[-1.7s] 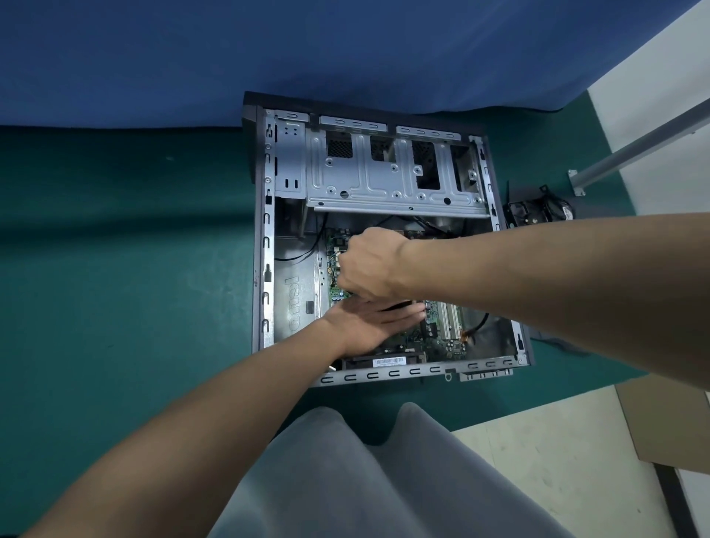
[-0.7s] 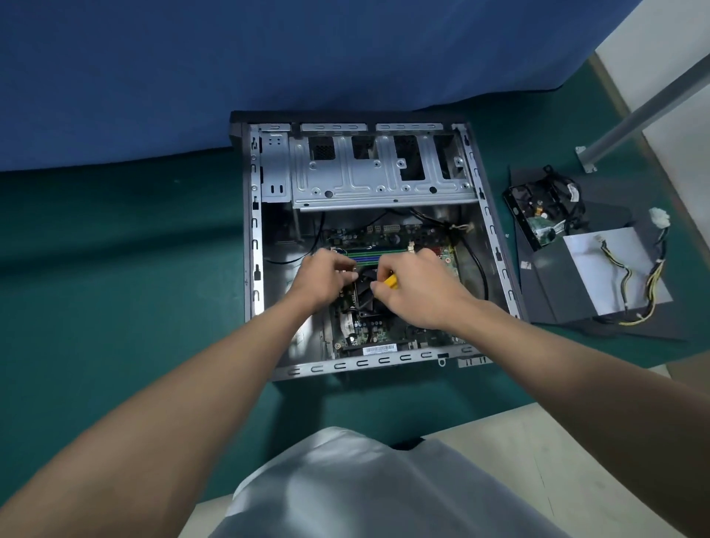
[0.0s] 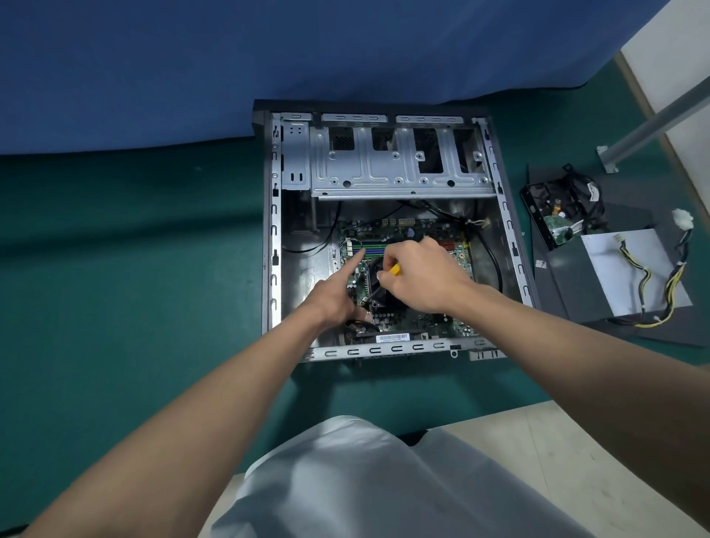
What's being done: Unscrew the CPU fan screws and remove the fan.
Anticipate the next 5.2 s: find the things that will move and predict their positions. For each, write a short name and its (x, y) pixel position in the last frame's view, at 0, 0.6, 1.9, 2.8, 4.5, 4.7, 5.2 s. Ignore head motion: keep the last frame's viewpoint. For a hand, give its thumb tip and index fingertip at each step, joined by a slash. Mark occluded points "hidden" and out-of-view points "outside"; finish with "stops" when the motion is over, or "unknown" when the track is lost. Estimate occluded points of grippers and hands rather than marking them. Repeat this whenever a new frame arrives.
left hand: (365, 320)/(360, 250) (357, 317)/(369, 252) (359, 319)/(362, 273) (353, 313)/(370, 257) (360, 317)/(363, 270) (365, 321)/(364, 290) (352, 312)/(371, 256)
right hand: (376, 270)/(386, 274) (375, 268)/(394, 281) (370, 289)/(367, 289) (377, 279)/(381, 284) (370, 272)/(372, 279) (355, 286)/(363, 285) (379, 283)/(382, 288)

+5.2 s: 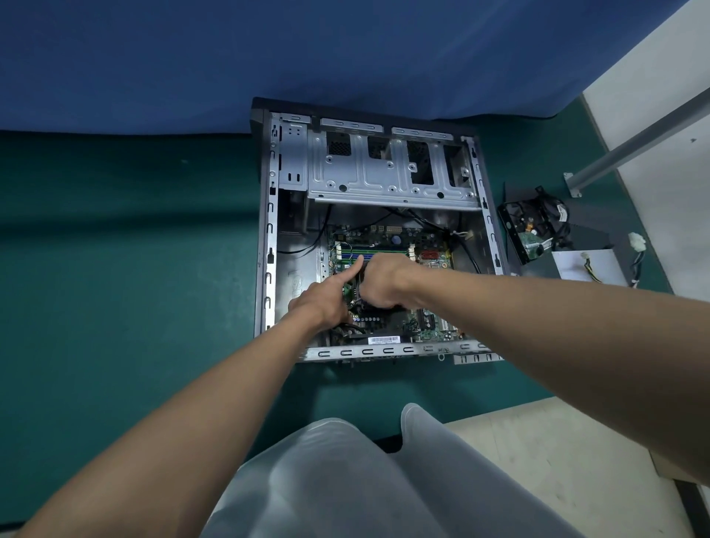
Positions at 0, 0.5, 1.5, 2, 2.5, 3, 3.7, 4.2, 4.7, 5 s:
left hand: (340, 315)/(361, 260) (344, 317)/(357, 274) (363, 323)/(357, 267) (359, 326)/(360, 274) (358, 327)/(355, 287) (373, 309)/(361, 262) (370, 308)/(359, 267) (359, 312)/(362, 268) (343, 303)/(344, 307) (362, 300)/(357, 278)
right hand: (371, 286)/(374, 292) (356, 275)/(371, 282) (366, 284)/(365, 295) (360, 286)/(371, 287) (355, 288)/(362, 289) (370, 270)/(378, 287) (361, 271)/(368, 289) (352, 282)/(372, 286) (351, 298)/(361, 292) (349, 269)/(372, 282)

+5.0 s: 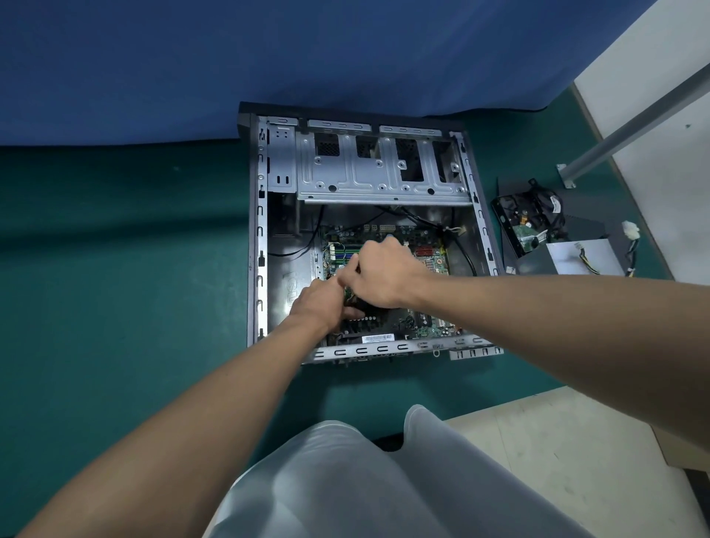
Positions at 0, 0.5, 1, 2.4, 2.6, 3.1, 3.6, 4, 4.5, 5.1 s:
yellow-handled screwdriver: hidden hidden hidden (366, 282) hidden hidden hidden (396, 253) (371, 263) (353, 244)
black CPU fan with heatsink: (381, 304) (381, 304) (381, 304) (381, 304) (381, 304) (381, 304) (381, 304) (381, 304) (384, 278) (386, 279)
left hand: (357, 300)/(351, 277) (339, 293)/(341, 295) (345, 308)/(351, 262) (352, 311)/(357, 261) (351, 309)/(355, 263) (348, 310)/(353, 283) (350, 310)/(348, 295) (354, 320)/(328, 294) (345, 318)/(329, 311) (347, 305)/(328, 281)
right hand: (341, 269)/(364, 281) (342, 301)/(354, 297) (363, 274)/(368, 288) (351, 265)/(371, 285) (360, 279)/(372, 283) (334, 279)/(359, 291) (346, 282)/(355, 278) (400, 270)/(399, 253) (376, 307)/(376, 245) (339, 257)/(341, 233)

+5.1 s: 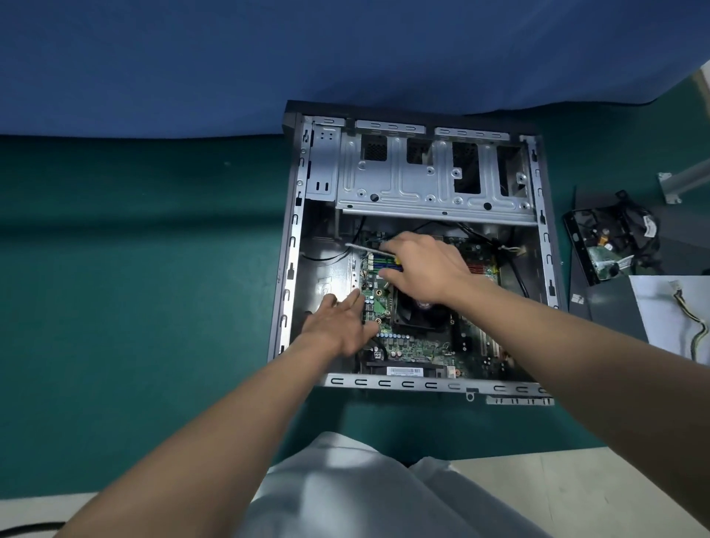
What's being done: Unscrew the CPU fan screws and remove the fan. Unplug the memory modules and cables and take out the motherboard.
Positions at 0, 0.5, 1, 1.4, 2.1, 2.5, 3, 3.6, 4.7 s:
yellow-handled screwdriver: (392, 257) (360, 269) (377, 253) (403, 285) (675, 251) (632, 294) (616, 310) (631, 286) (579, 349)
black CPU fan with heatsink: (422, 305) (419, 301) (419, 301) (415, 300) (586, 254) (592, 314) (588, 323) (594, 315) (602, 317)
left hand: (379, 321)/(363, 291) (378, 316)/(361, 290) (378, 317)/(362, 290) (381, 316)/(364, 291) (412, 317)/(394, 306) (430, 320)/(410, 311) (430, 310)/(412, 310) (419, 295)/(401, 288) (366, 252)/(358, 253)
right hand: (375, 272)/(381, 243) (373, 271)/(376, 269) (397, 260)/(398, 258) (400, 335)/(415, 272) (562, 273)/(611, 238) (576, 307)/(626, 307) (573, 325)/(626, 324) (605, 288)/(651, 288) (463, 257)/(452, 250)

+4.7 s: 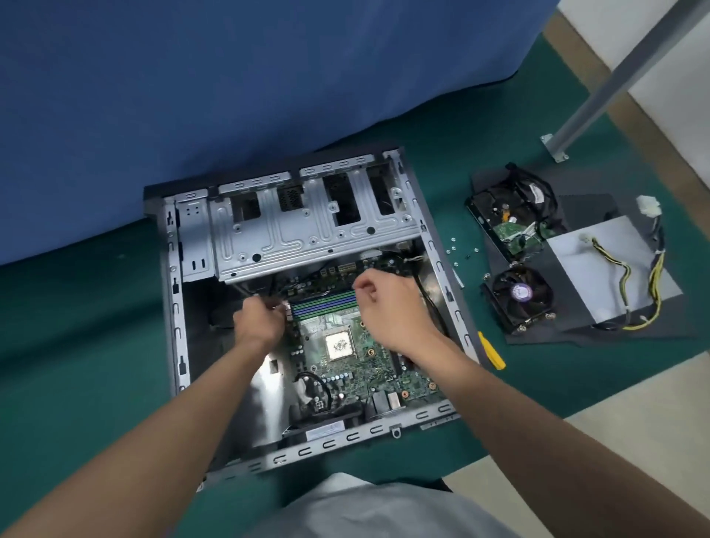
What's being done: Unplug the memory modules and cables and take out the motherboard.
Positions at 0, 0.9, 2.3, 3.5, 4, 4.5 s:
green memory module: (322, 295) (323, 293) (474, 288) (470, 280) stops
black internal cable: (434, 307) (434, 307) (434, 307) (434, 307) (439, 314) (443, 321)
left hand: (280, 304)/(276, 306) (285, 300)/(290, 293) (336, 325)/(331, 315) (347, 339)/(353, 309) (393, 364)/(394, 345) (451, 373)/(446, 355)
right hand: (359, 290)/(350, 284) (361, 286)/(351, 278) (487, 315)/(484, 306) (426, 352)/(420, 339) (416, 353)/(415, 338) (450, 282)/(452, 310)

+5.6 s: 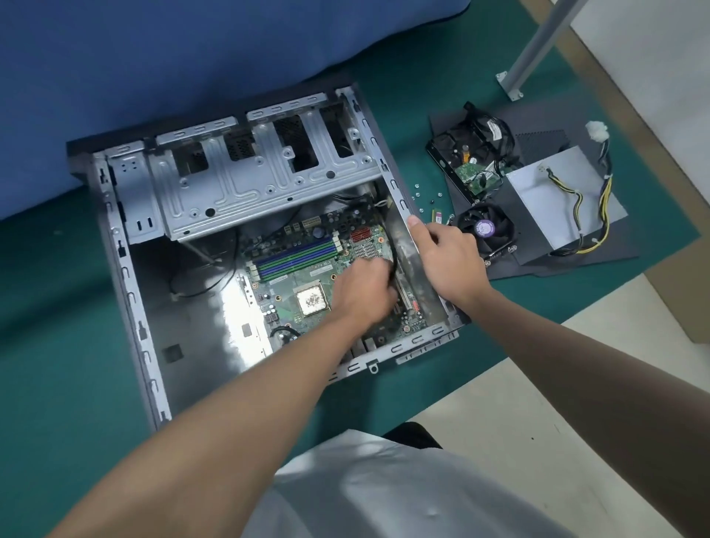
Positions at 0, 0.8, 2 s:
black internal cable: (392, 253) (354, 295) (359, 301)
left hand: (378, 288)/(386, 290) (348, 277)/(335, 290) (376, 221)/(377, 225)
right hand: (413, 216)/(431, 256) (408, 197)/(413, 239) (392, 177)/(406, 216)

